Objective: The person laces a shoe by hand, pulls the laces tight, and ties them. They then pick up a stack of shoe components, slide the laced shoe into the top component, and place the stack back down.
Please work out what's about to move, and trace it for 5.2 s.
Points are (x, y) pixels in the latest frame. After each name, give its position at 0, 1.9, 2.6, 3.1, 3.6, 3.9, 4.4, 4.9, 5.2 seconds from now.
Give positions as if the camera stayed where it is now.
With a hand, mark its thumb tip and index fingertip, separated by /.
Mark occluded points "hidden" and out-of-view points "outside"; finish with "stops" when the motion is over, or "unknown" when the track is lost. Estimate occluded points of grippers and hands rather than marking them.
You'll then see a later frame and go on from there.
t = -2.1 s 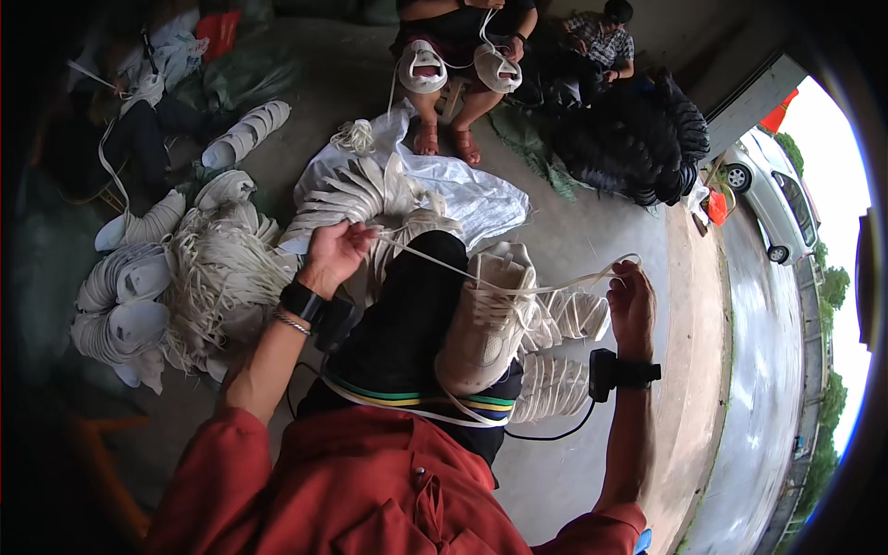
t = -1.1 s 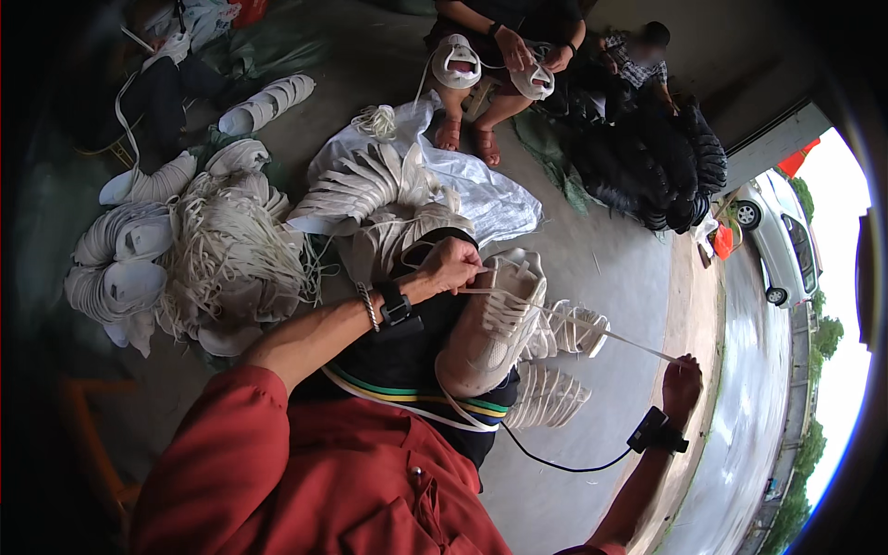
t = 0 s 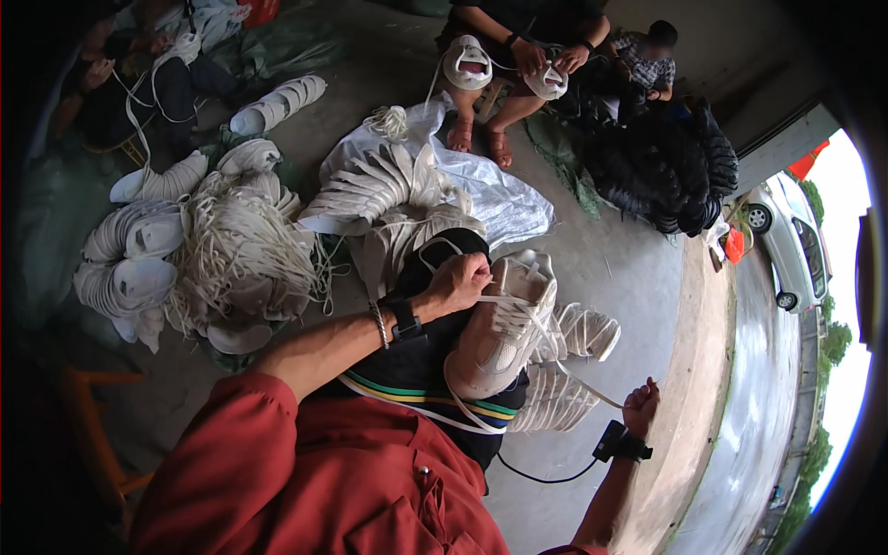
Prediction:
white flat shoelace: (522, 307) (520, 305) (517, 310) (530, 316) (522, 294) (493, 275) (521, 288) stops
left hand: (486, 273)/(480, 274) (484, 280)/(496, 270) (503, 289)/(507, 281) (537, 295)/(535, 292) (497, 257)/(497, 246) (439, 233)/(437, 232) (462, 220)/(469, 225) (347, 207)/(351, 213) (445, 223)/(451, 221)
right hand: (654, 381)/(650, 379) (547, 310)/(549, 290) (541, 303)/(549, 294) (537, 308)/(549, 297) (549, 305)/(555, 299) (524, 270)/(522, 263) (640, 282)/(630, 284) (627, 282)/(622, 285) (663, 297)/(660, 299)

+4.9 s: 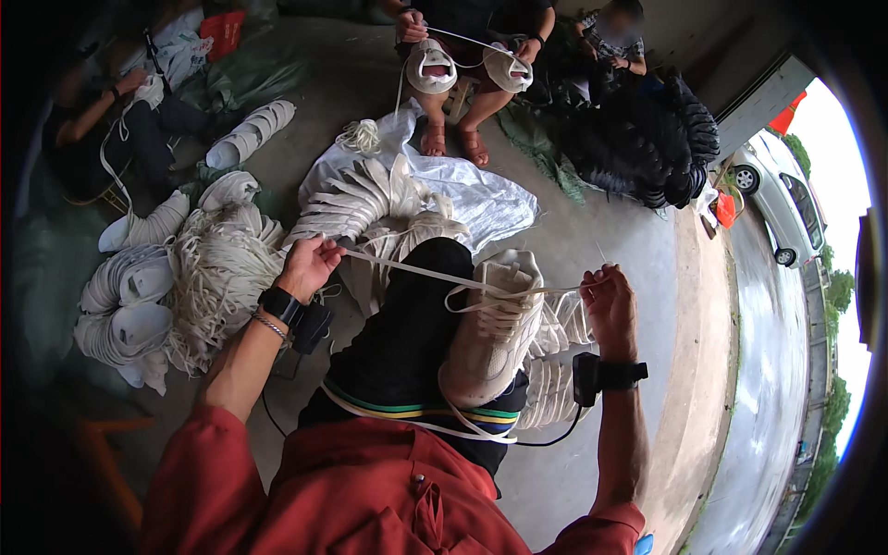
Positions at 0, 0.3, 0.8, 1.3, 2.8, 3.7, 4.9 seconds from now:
left hand: (323, 230)/(327, 236) (419, 234)/(425, 231) (471, 277)/(466, 281) (464, 277)/(464, 278) (491, 271)/(498, 262) (508, 283)/(517, 281) (501, 270)/(499, 268)
right hand: (614, 268)/(609, 271) (653, 278)/(651, 280) (655, 302)/(649, 295) (535, 276)/(534, 273) (577, 286)/(579, 284) (536, 299)/(536, 299) (534, 295)/(534, 292)

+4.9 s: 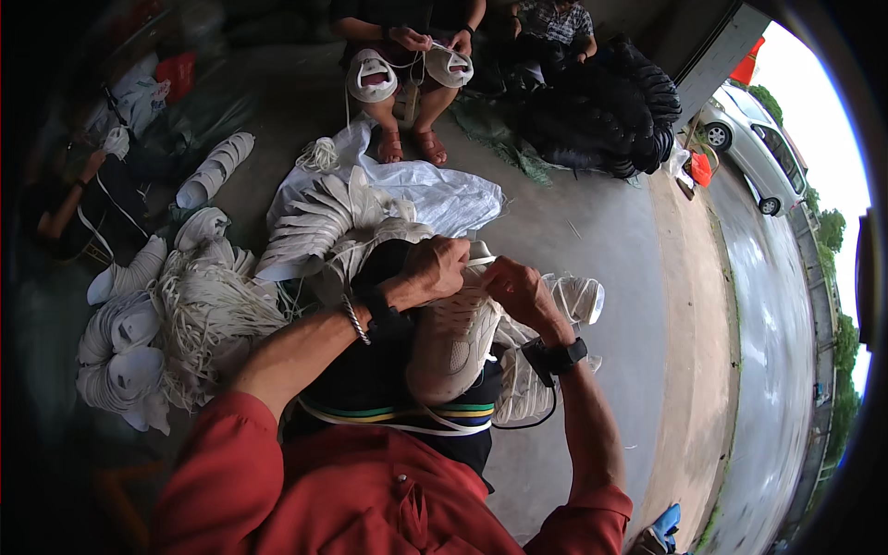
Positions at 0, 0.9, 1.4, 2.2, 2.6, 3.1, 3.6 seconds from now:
left hand: (456, 262)/(454, 261) (426, 288)/(422, 288) (419, 285)/(422, 281) (425, 287)/(423, 290) (433, 284)/(422, 292) (421, 285)/(414, 289) (433, 273)/(424, 281)
right hand: (493, 283)/(492, 279) (493, 288)/(492, 305) (498, 266)/(497, 252) (516, 265)/(519, 262) (491, 291)/(494, 306) (502, 303)/(504, 314) (492, 281)/(497, 295)

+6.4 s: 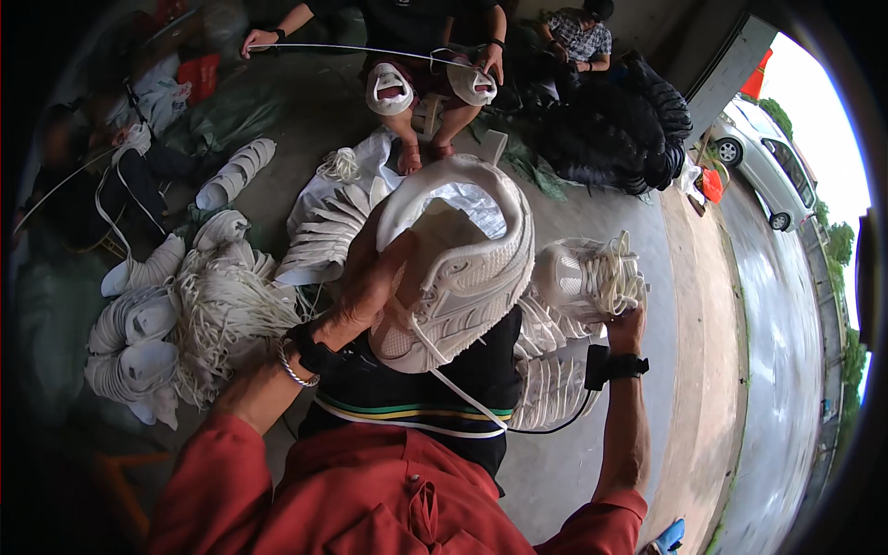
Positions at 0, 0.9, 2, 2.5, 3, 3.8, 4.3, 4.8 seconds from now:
white sneaker upper: (583, 279) (548, 300) hidden hidden hidden hidden hidden hidden
white sneaker upper: (451, 271) (564, 422) (477, 336) (478, 330) (477, 323) (482, 319) (469, 329) (472, 325)
white flat shoelace: (613, 276) (572, 288) hidden hidden hidden hidden hidden hidden
white flat shoelace: (458, 393) (449, 392) (475, 330) (449, 344) (446, 339) (411, 308) (410, 298) (521, 321)
left hand: (411, 237)/(410, 199) (563, 406)/(567, 337) (474, 296)/(457, 287) (451, 369)/(438, 351) (440, 364)/(438, 372) (374, 325)/(393, 377) (231, 221)/(251, 225) (413, 303)/(431, 318)
right hand: (603, 309)/(617, 297) (604, 278)/(603, 263) (495, 279)/(510, 257) (495, 282)/(510, 259) (498, 345)/(505, 342) (494, 368)/(484, 355) (615, 289)/(607, 285) (706, 338)/(703, 333)

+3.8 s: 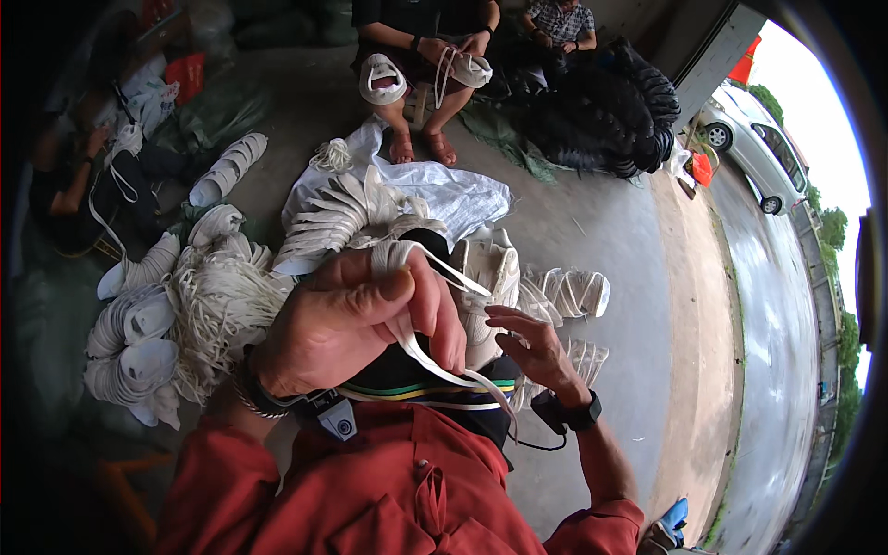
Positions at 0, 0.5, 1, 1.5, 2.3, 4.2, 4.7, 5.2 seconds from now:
white sneaker upper: (486, 291) (474, 302) (474, 301) (476, 300) (487, 308) (469, 309) (465, 313) (465, 317)
white flat shoelace: (423, 271) (416, 272) (520, 299) (479, 292) (469, 297) (473, 297) (450, 291) (426, 313)
left hand: (401, 269)/(416, 325) (233, 206)/(253, 211) (417, 279)/(435, 295) (263, 238)/(265, 243) (206, 307)/(207, 310) (454, 285)/(448, 286) (439, 286)/(441, 283) (435, 282)/(444, 269)
right hand: (499, 338)/(489, 326) (612, 261)/(605, 257) (702, 312)/(698, 307) (726, 382)/(726, 381) (688, 428)/(686, 428) (489, 270)/(488, 260) (460, 282)/(457, 272) (457, 290)/(455, 282)

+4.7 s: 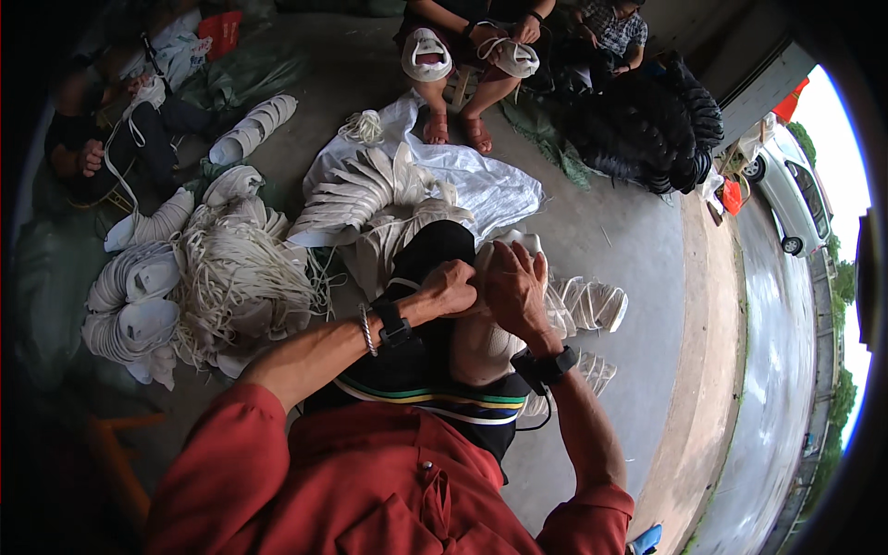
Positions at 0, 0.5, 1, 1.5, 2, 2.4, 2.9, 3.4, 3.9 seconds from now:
white sneaker upper: (491, 319) (492, 326) (494, 311) (512, 300) (496, 329) (495, 326) (492, 326) (496, 323) (513, 330)
white flat shoelace: (479, 294) (451, 315) (513, 295) (464, 305) (493, 293) (503, 289) (502, 288) (461, 277) (474, 297)
left hand: (468, 287)/(470, 283) (466, 284)/(477, 272) (480, 296)/(492, 271) (533, 387)/(527, 387) (502, 296)/(506, 293) (505, 291)/(509, 297) (506, 296)/(505, 295) (435, 235)/(433, 241) (467, 266)/(462, 271)
right hand: (491, 287)/(489, 275) (487, 295)/(487, 286) (548, 283)/(552, 281) (520, 297)/(520, 286) (513, 306)/(515, 292) (525, 309)/(517, 294) (520, 300)/(519, 289) (511, 298)/(516, 289) (499, 289)/(493, 270)

